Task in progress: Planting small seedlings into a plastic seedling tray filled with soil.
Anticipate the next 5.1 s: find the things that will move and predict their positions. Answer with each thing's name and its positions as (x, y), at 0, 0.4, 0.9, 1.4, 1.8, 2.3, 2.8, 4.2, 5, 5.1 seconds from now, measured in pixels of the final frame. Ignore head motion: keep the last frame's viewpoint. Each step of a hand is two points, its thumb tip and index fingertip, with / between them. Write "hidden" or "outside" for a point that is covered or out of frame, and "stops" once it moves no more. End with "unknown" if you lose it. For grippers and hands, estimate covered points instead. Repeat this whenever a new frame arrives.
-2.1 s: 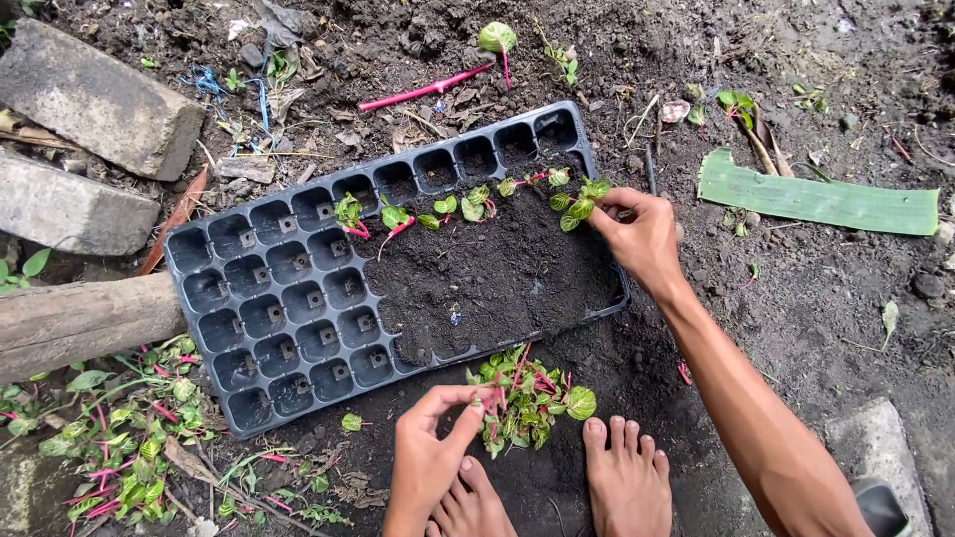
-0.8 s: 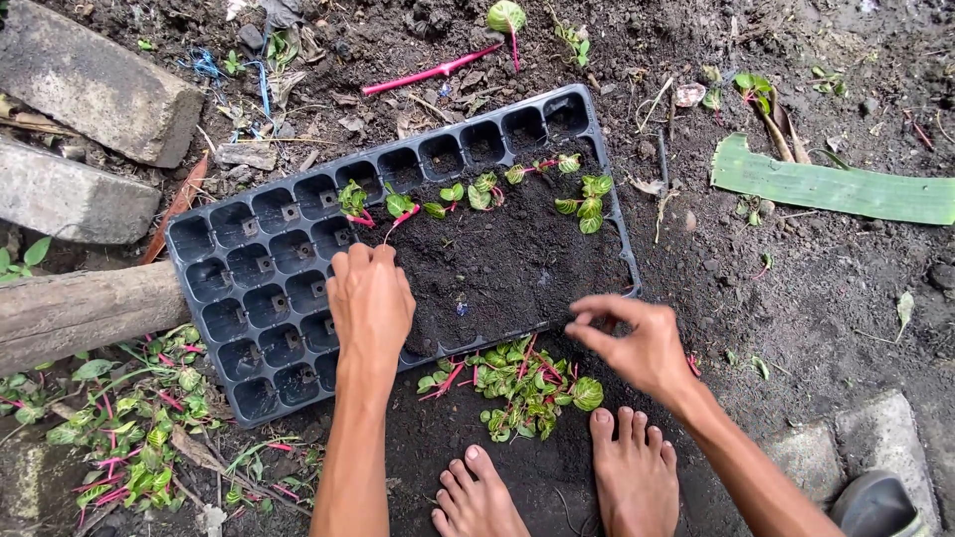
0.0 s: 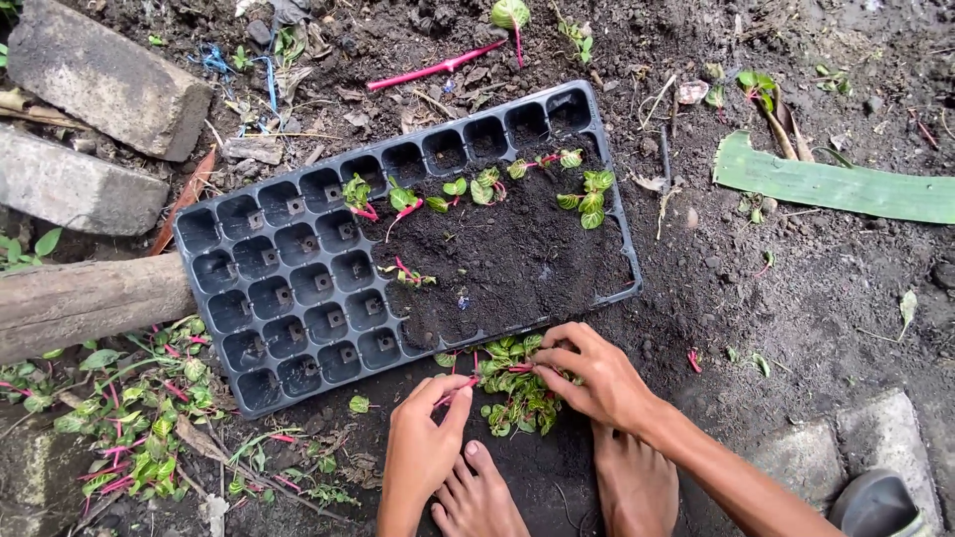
short red stem cutting: (455, 391) (426, 336) (413, 254) (418, 254) (422, 255) stops
small red-stemmed seedling: hidden hidden hidden hidden hidden hidden (467, 378) hidden (453, 245) (453, 245)
thin red-stemmed cutting: hidden hidden hidden hidden hidden hidden (545, 368) hidden (492, 219) (492, 219)
tiny reddish cutting: hidden (551, 309) (544, 201) (537, 212) (547, 213) hidden hidden hidden hidden hidden
thin sprig with small leaves: hidden hidden hidden hidden hidden hidden hidden hidden (439, 342) (416, 340)
left hand: (464, 395)/(467, 384) (427, 346)/(426, 325) (406, 263)/(410, 260) (418, 260)/(421, 256) (446, 273)/(440, 245) (458, 376)/(451, 376) (457, 410)/(460, 387) (471, 235)/(474, 226) (437, 343)/(432, 339) (414, 358)/(401, 341)
right hand: (542, 373)/(537, 361) (549, 322)/(546, 312) (544, 211)/(545, 204) (543, 228)/(541, 213) (551, 361)/(553, 357) (554, 362)/(553, 358) (557, 345)/(552, 330) (512, 222)/(499, 215) (569, 353)/(567, 343) (567, 368)/(566, 355)

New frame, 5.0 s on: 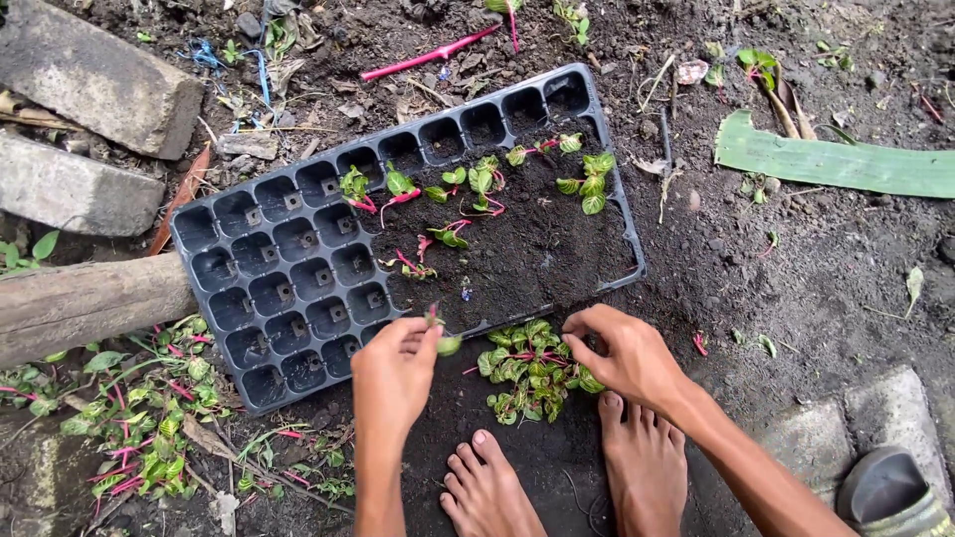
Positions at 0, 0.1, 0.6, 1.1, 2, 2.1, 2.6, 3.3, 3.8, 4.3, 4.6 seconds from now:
thin sprig with small leaves: (440, 331) (417, 330) (396, 296) (393, 288) (411, 283) (412, 281) (392, 294) stops
bushy green seedling: hidden hidden (553, 357) (624, 213) (620, 213) (611, 211) (611, 212) (618, 212) (598, 221) (600, 214) (602, 209)
seedling with pointed leaves: hidden hidden hidden hidden hidden hidden hidden hidden (525, 338) (427, 278) (424, 258)
left hand: (437, 333)/(433, 328) (415, 348)/(401, 331) (395, 308)/(377, 292) (391, 296)/(382, 287) (408, 291)/(407, 282) (408, 290)/(407, 282) (460, 321)/(465, 308) (530, 360)/(528, 346) (532, 368)/(530, 353) (438, 299)/(436, 296) (439, 285)/(441, 283)
right hand: (572, 341)/(568, 330) (569, 355)/(568, 343) (563, 358)/(562, 355) (628, 230)/(634, 217) (636, 220)/(636, 212) (625, 223)/(625, 216) (625, 225)/(627, 217) (631, 232)/(631, 217) (610, 235)/(605, 222) (613, 228)/(609, 215) (607, 263)/(607, 244)

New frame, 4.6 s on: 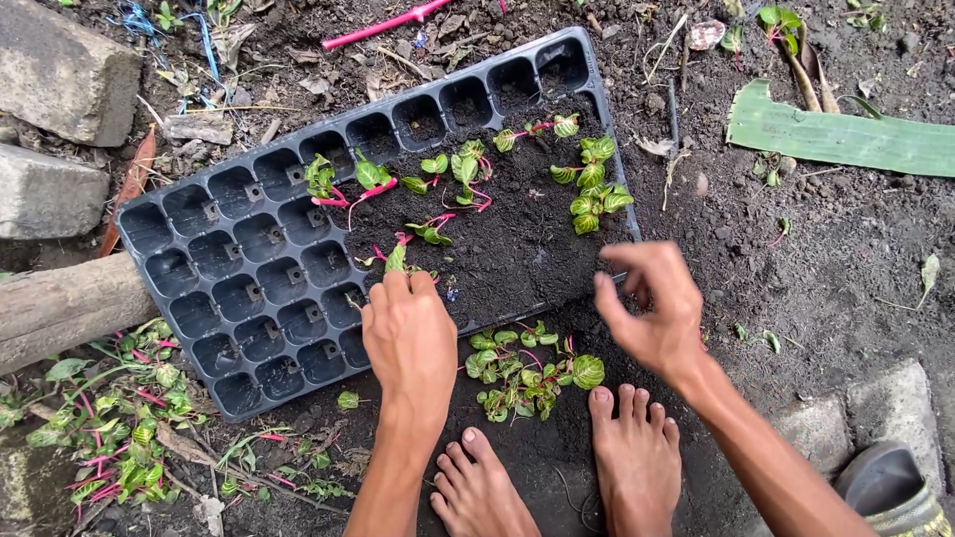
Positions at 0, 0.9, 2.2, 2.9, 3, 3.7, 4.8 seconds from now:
seedling with pointed leaves: (403, 264) (408, 281) (457, 273) stops
round-leaved seedling: hidden hidden hidden (522, 334) (533, 333) hidden (526, 248)
left hand: (420, 294)/(422, 291) (407, 335)/(396, 321) (407, 314)/(404, 301) (430, 296)/(429, 290) (432, 296)/(433, 291) (427, 296)/(429, 291) (493, 375)/(501, 352)
right hand: (605, 270)/(606, 250) (538, 344)/(543, 342) (538, 362)/(528, 350) (544, 340)/(536, 327) (544, 331)/(538, 320) (529, 259)/(526, 257) (546, 331)/(530, 311)

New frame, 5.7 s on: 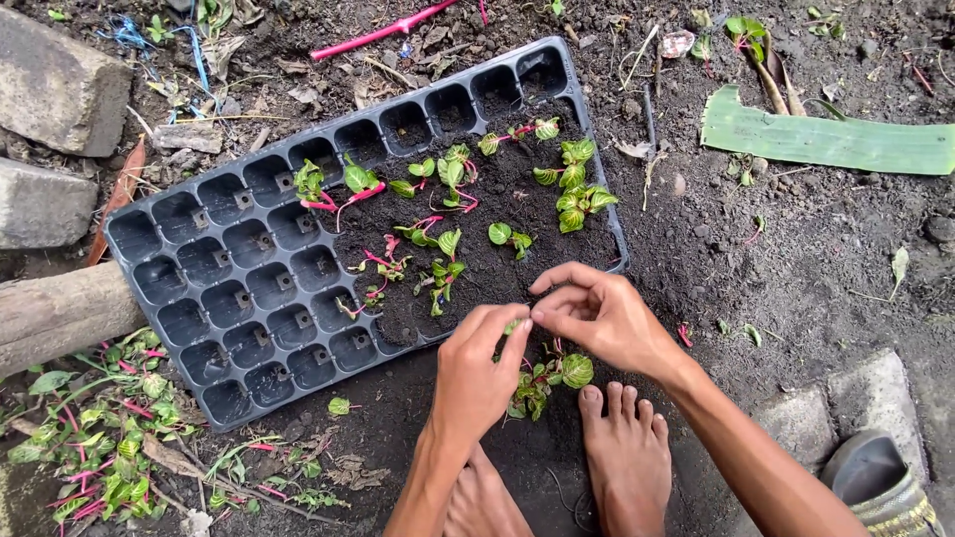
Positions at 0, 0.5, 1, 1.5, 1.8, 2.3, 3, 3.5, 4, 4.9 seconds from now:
small green sprig: (515, 325) (529, 287) (541, 253) (552, 224) stops
small leafy red-stemmed cutting: hidden hidden hidden hidden hidden hidden (532, 397) (531, 400) (410, 368) (395, 344)
left hand: (523, 326)/(527, 308) (528, 228)/(533, 227) (528, 238)/(539, 233) (529, 368)/(530, 357) (530, 402)/(530, 383) (509, 405)/(515, 375) (526, 406)/(529, 389) (523, 407)/(517, 377) (422, 373)/(422, 358) (415, 347)/(405, 324)
right hand: (544, 317)/(537, 288) (577, 229)/(568, 210) (580, 296)/(571, 283) (564, 380)/(557, 366) (584, 369)/(569, 346) (574, 389)/(558, 361) (549, 405)/(536, 387) (546, 392)/(538, 390) (529, 368)/(518, 354) (532, 366)/(534, 364)

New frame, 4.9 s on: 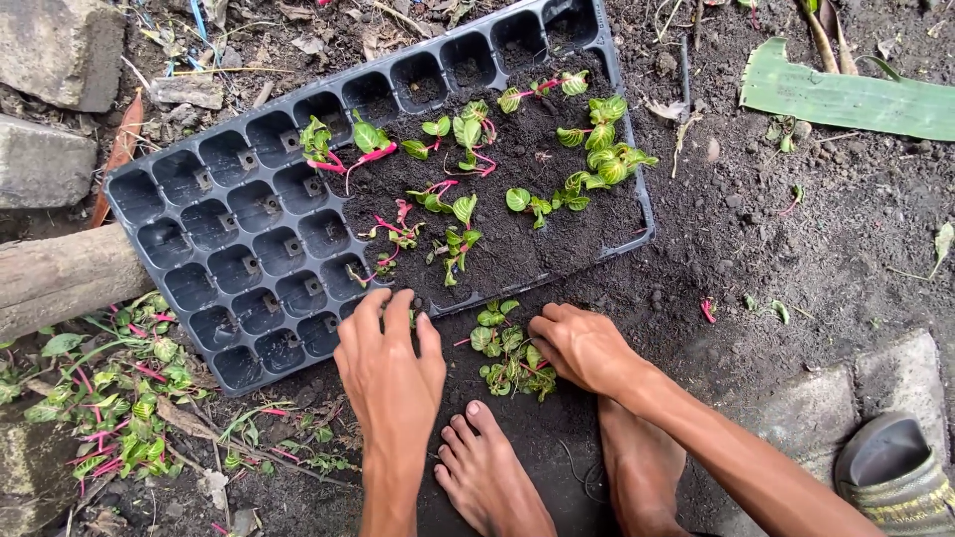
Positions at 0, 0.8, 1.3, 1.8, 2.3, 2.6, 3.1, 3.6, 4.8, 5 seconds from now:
seedling with veined leaves: hidden hidden (439, 316) (426, 307) (414, 285) (428, 272) (438, 276) stops
bare pink stem: hidden hidden (551, 314) (649, 241) (637, 238) (631, 236) (621, 234) stops
left hand: (423, 320)/(413, 296) (525, 375)/(527, 368) (445, 341)/(420, 308) (432, 338)/(400, 305) (424, 317)/(393, 289) (439, 294)/(418, 272) (443, 297)/(434, 271) (459, 367)/(430, 337) (481, 302)/(474, 291) (483, 289)/(481, 284)
right hand: (542, 342)/(544, 340) (565, 362)/(564, 352) (578, 333)/(573, 324) (675, 254)/(673, 246) (627, 226)/(628, 231) (633, 229)/(626, 237) (544, 324)/(547, 319) (515, 331)/(521, 325) (552, 314)/(545, 296) (533, 296)/(525, 282)

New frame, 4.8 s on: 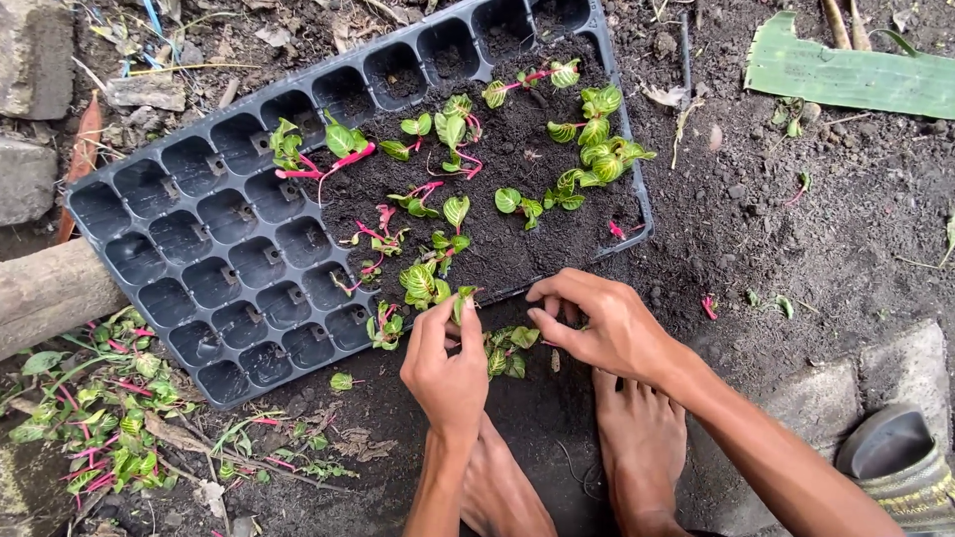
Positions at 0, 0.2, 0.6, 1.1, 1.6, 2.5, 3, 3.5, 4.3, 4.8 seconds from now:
small green seedling: (463, 300) (473, 291) (483, 287) stops
broad-leaved pink-stemmed seedling: hidden hidden hidden hidden hidden (515, 339) (507, 291) hidden hidden (502, 291)
left hand: (467, 308)/(458, 297) (468, 294)/(467, 289) (477, 282)/(475, 283) (456, 342)/(450, 317) (483, 368)/(484, 353) (531, 360)/(532, 335) (505, 304)/(507, 313) (510, 295)/(512, 311) (517, 276)/(513, 270) (463, 386)/(459, 366)
right hand: (541, 319)/(534, 300) (521, 300)/(513, 285) (490, 287)/(487, 280) (515, 319)/(507, 299) (553, 339)/(552, 337) (548, 361)/(538, 340) (547, 308)/(534, 285) (538, 311)/(512, 282) (574, 360)/(574, 345) (577, 348)/(577, 340)

